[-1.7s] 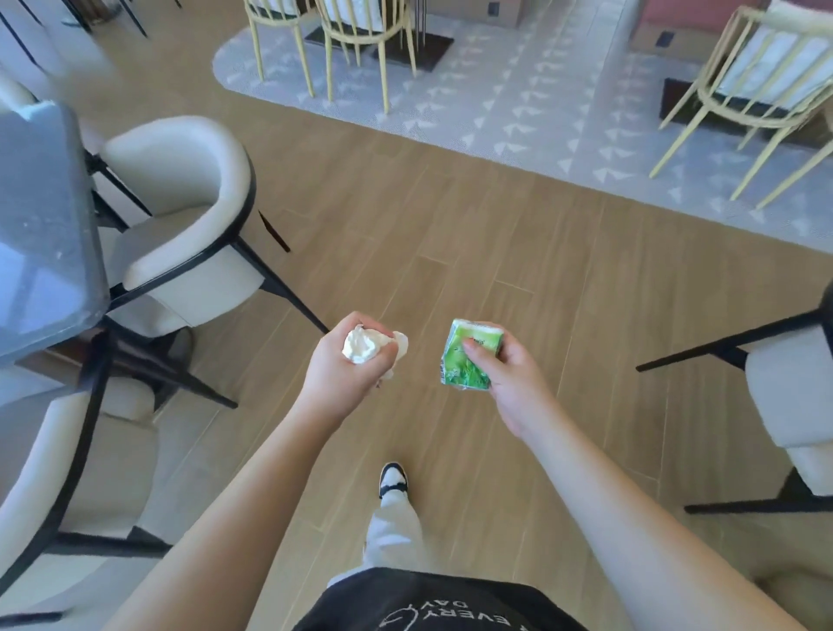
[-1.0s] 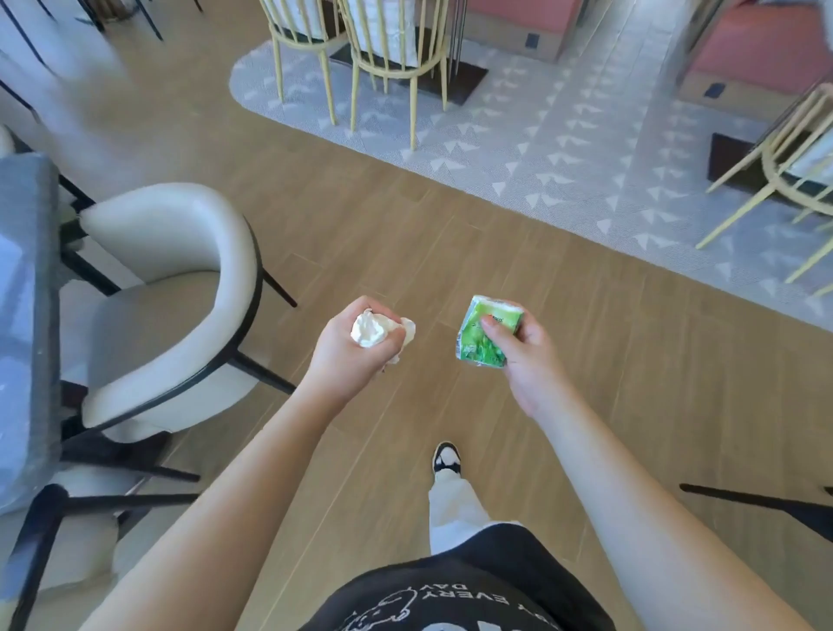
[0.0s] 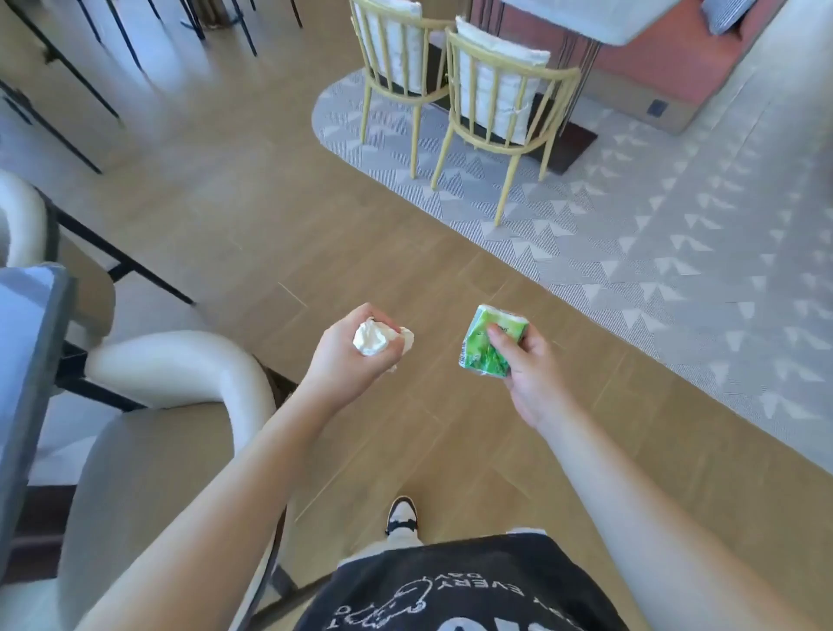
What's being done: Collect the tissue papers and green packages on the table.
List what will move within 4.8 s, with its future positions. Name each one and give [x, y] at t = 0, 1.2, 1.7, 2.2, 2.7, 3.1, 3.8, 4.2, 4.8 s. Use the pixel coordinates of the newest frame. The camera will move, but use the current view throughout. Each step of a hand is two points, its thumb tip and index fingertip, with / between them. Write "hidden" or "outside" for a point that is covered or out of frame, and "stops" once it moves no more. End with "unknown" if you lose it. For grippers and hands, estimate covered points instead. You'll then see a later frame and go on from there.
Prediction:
crumpled white tissue: [380, 338] [282, 62] outside outside outside outside outside outside outside
green package: [492, 342] [346, 67] outside outside outside outside outside outside outside
left hand: [399, 340]/[393, 335] [293, 62]/[289, 60] outside outside outside outside outside outside outside
right hand: [485, 330]/[486, 318] [341, 61]/[338, 56] outside outside outside outside outside outside outside

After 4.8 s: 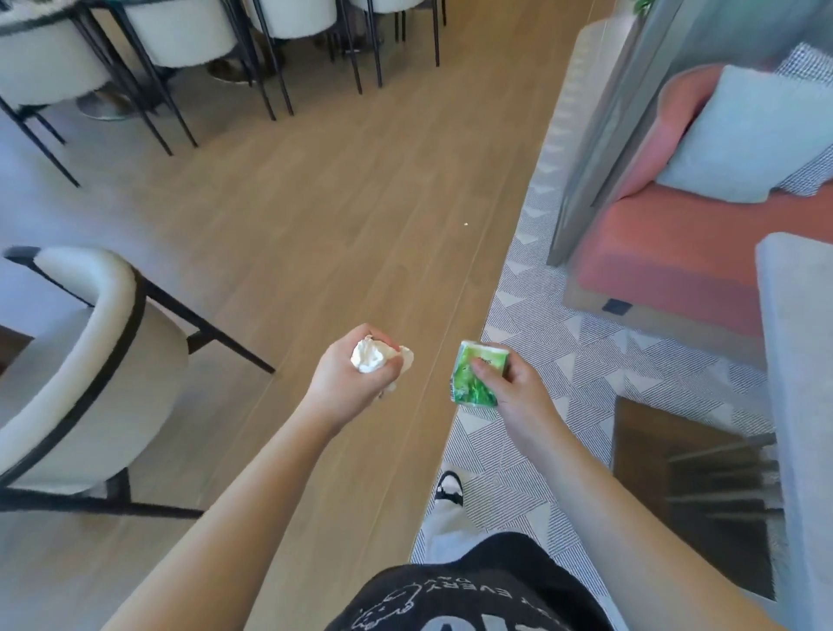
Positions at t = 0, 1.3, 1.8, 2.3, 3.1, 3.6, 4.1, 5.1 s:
crumpled white tissue: [379, 356] [436, 32] outside outside outside outside outside outside
green package: [478, 373] [490, 57] outside outside outside outside outside outside
left hand: [398, 360]/[391, 357] [446, 37]/[444, 29] outside outside outside outside outside outside
right hand: [469, 360]/[469, 350] [486, 47]/[488, 50] outside outside outside outside outside outside

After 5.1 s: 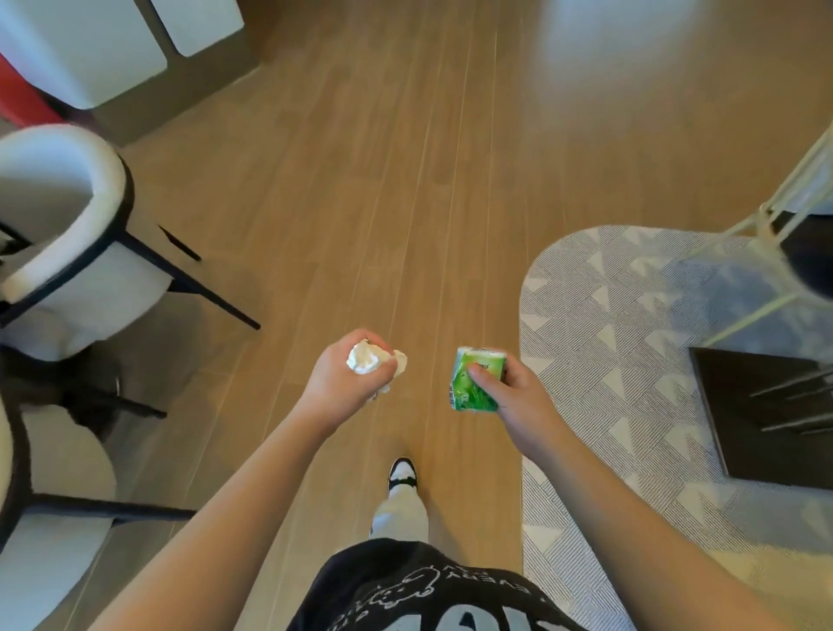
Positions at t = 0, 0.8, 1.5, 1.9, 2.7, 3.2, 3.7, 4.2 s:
crumpled white tissue: [372, 360] [413, 105] [393, 18] outside outside outside outside outside
green package: [478, 380] [481, 132] [445, 38] outside outside outside outside outside
left hand: [393, 363]/[389, 359] [428, 109]/[425, 104] [403, 25]/[401, 16] outside outside outside outside outside
right hand: [469, 367]/[468, 354] [477, 119]/[473, 125] [441, 29]/[439, 33] outside outside outside outside outside

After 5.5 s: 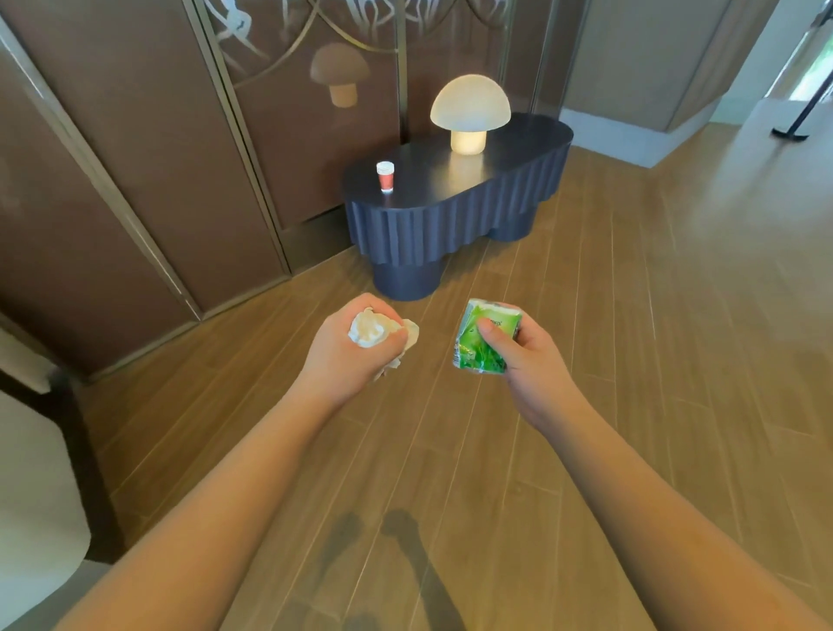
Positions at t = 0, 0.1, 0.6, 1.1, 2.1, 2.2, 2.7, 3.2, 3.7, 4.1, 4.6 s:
crumpled white tissue: [379, 332] [381, 297] [361, 175] [380, 132] [390, 104] [391, 103] [400, 113] [409, 148] [411, 172] [407, 179] [406, 181]
green package: [485, 337] [478, 305] [432, 186] [442, 144] [425, 109] [423, 109] [424, 112] [425, 149] [420, 178] stops
left hand: [405, 332]/[398, 327] [406, 295]/[397, 289] [378, 172]/[369, 166] [393, 134]/[386, 126] [399, 105]/[394, 100] [400, 105]/[396, 99] [408, 111]/[401, 111] [405, 143]/[405, 145] [417, 176]/[409, 170] [412, 183]/[405, 173] [416, 187]/[405, 175]
right hand: [479, 322]/[474, 306] [471, 291]/[468, 276] [427, 171]/[429, 172] [438, 131]/[441, 137] [422, 103]/[422, 103] [421, 103]/[421, 104] [423, 107]/[422, 107] [425, 145]/[425, 146] [423, 177]/[421, 174] stops

